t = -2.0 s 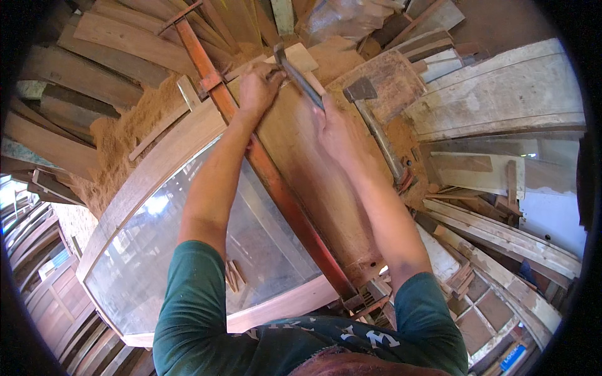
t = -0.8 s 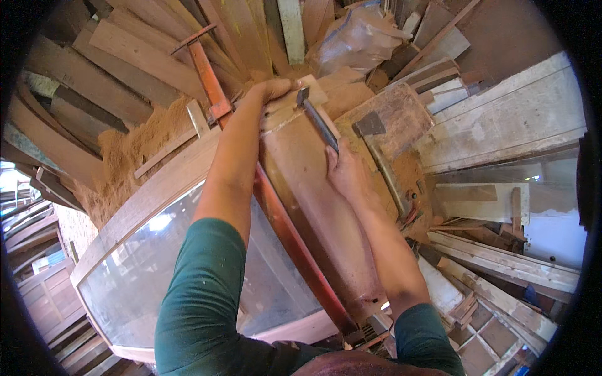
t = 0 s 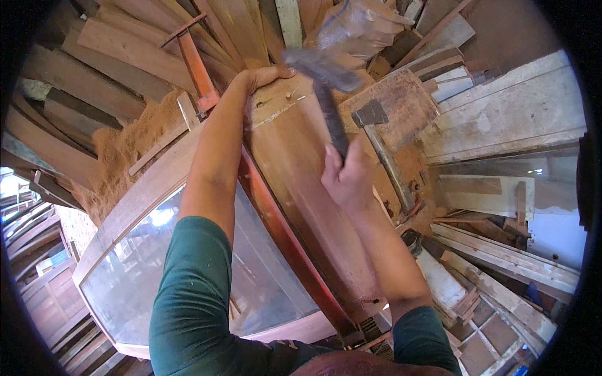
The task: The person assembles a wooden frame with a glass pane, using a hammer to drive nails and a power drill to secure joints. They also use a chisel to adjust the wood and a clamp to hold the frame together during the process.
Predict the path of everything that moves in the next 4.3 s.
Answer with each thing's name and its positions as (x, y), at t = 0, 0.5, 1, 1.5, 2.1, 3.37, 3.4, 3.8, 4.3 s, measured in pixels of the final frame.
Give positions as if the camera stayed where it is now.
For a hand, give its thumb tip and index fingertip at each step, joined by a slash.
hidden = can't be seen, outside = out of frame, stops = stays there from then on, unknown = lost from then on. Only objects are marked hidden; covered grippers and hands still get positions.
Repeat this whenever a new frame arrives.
dark-handled hammer: (328, 108) (315, 123) (328, 115) (326, 114) (325, 110) (180, 321) (181, 323) (201, 331) (201, 331)
left hand: (297, 73)/(296, 88) (305, 73)/(302, 86) (301, 77)/(303, 88) (302, 77)/(304, 88) (302, 77)/(303, 89) (199, 333)/(194, 328) (200, 334)/(195, 328) (325, 356)/(322, 346) (345, 360)/(344, 357)
right hand: (325, 142)/(336, 138) (329, 154)/(341, 152) (337, 144)/(345, 145) (336, 144)/(343, 147) (336, 145)/(347, 142) (209, 322)/(204, 313) (212, 323)/(205, 314) (408, 299)/(409, 293) (383, 302)/(389, 292)

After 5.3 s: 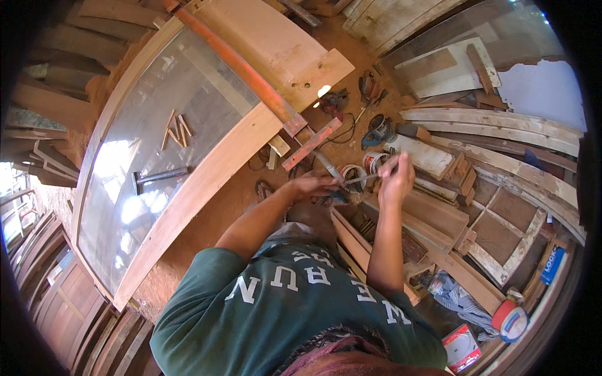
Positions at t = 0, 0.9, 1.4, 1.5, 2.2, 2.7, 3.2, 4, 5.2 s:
long orange bar clamp: (247, 73) (247, 73) (247, 73) (247, 73) (236, 63) (233, 60) (226, 54) (237, 64) (229, 54)
small jagged wood scrap: hidden hidden (228, 219) (190, 218) (129, 203) stops
left hand: (334, 181)/(337, 178) (274, 138)/(281, 136) (222, 220)/(224, 212) (184, 223)/(180, 216) (150, 72)/(151, 71) (171, 7)/(177, 16) (178, 1)/(186, 11) stops
right hand: (407, 153)/(396, 163) (325, 188)/(333, 175) (330, 206)/(331, 201) (322, 206)/(323, 199) (368, 163)/(371, 167) (372, 164)/(368, 168) (369, 172)/(365, 176) (415, 199)/(401, 208) outside

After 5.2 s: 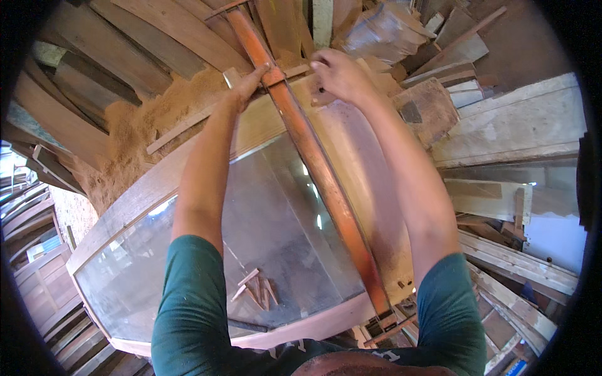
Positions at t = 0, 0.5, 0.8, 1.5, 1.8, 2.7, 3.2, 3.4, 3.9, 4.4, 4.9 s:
long orange bar clamp: (317, 166) (321, 154) (326, 150) (318, 158) (295, 151) (331, 171) (346, 223) (344, 211) (338, 213) (343, 223) (264, 301)
flat oblong wood shim: (296, 71) (296, 70) (310, 68) (296, 163) (286, 239) (120, 310) stops
left hand: (269, 65)/(277, 74) (270, 66)/(278, 76) (275, 65)/(275, 76) (265, 80)/(263, 80) (265, 237)/(272, 237) (185, 329)/(176, 324) (247, 301)/(240, 287) (290, 273)/(289, 261) (344, 195)/(339, 195) (353, 199)/(348, 196) (261, 329)/(257, 305)
right hand: (314, 65)/(318, 61) (307, 82)/(310, 85) (324, 78)/(324, 79) (364, 59)/(368, 55) (279, 218)/(282, 202) (374, 290)/(399, 269) (385, 328)/(406, 314) (376, 326)/(390, 312) (381, 332)/(389, 323) (380, 338)/(389, 329) (387, 345)/(395, 330)

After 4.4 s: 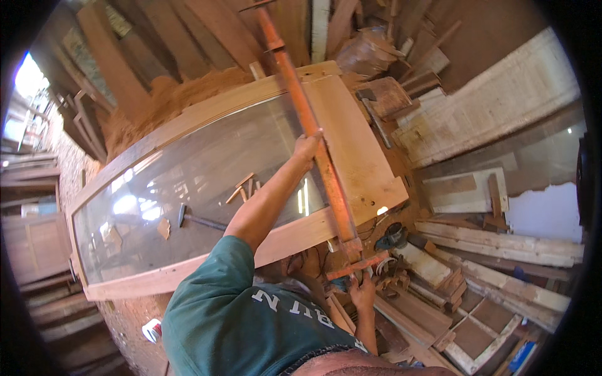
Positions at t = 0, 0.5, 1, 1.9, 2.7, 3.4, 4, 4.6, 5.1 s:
long orange bar clamp: (314, 141) (258, 168) (162, 237) (103, 249) (95, 232) (96, 246) (94, 255) (95, 246) (95, 245)
left hand: (322, 130)/(321, 135) (251, 168)/(250, 171) (142, 246)/(151, 246) (93, 250)/(100, 250) (82, 227)/(91, 226) (90, 237)/(96, 235) (89, 294)/(92, 294) (107, 307)/(112, 306) (88, 257)/(83, 249)
right hand: (355, 276)/(363, 271) (363, 284)/(369, 267) (303, 286)/(299, 271) (181, 282)/(181, 277) (133, 307)/(137, 304) (113, 321)/(118, 322) stops

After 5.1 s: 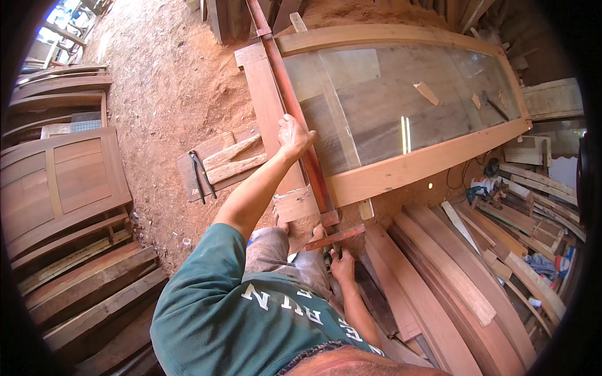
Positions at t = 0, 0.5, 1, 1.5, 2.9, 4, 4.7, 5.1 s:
wooden door frame with glass pane: (404, 103) (404, 103) (404, 103) (404, 103) (397, 108) (388, 122) (385, 126) (405, 101)
long narrow wooden batten: (337, 115) (337, 115) (337, 115) (337, 115) (335, 116) (321, 129) (327, 143) (324, 125)
left hand: (313, 132)/(289, 120) (313, 131)/(290, 121) (285, 196)/(275, 191) (272, 239)/(271, 239) (255, 95)/(257, 108) (252, 101)/(251, 116) (247, 101)/(246, 112) (241, 183)/(232, 184)
right hand: (333, 249)/(339, 248) (331, 250)/(338, 248) (348, 253)/(353, 248) (388, 244)/(391, 239) (362, 194)/(355, 196) (349, 201)/(345, 202) (343, 199)/(340, 199) (383, 232)/(380, 239)

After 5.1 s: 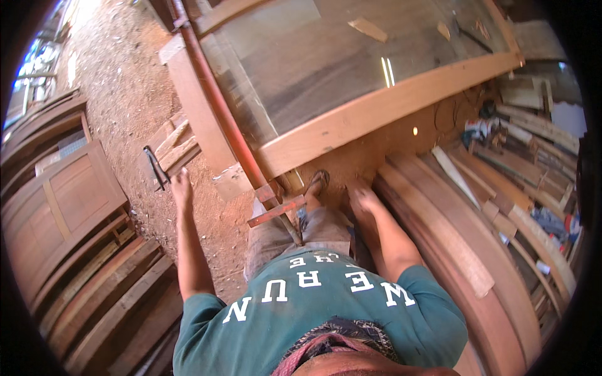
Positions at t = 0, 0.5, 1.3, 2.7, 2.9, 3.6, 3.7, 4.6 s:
dark-handled hammer: (472, 38) (472, 38) (472, 42) (315, 84) (311, 88) (199, 48) (154, 56) (138, 92)
left hand: (185, 167)/(182, 169) (233, 203)/(236, 202) (223, 226)/(219, 229) (291, 234)/(297, 234) (287, 229)/(291, 229) (242, 196)/(232, 197) (247, 194)/(232, 195) (244, 188)/(228, 193)
right hand: (354, 190)/(353, 197) (349, 171)/(346, 175) (457, 42)/(460, 34) (323, 86)/(318, 79) (319, 93)/(313, 85) (213, 44)/(208, 44) (170, 46)/(165, 47) (146, 77)/(146, 76)

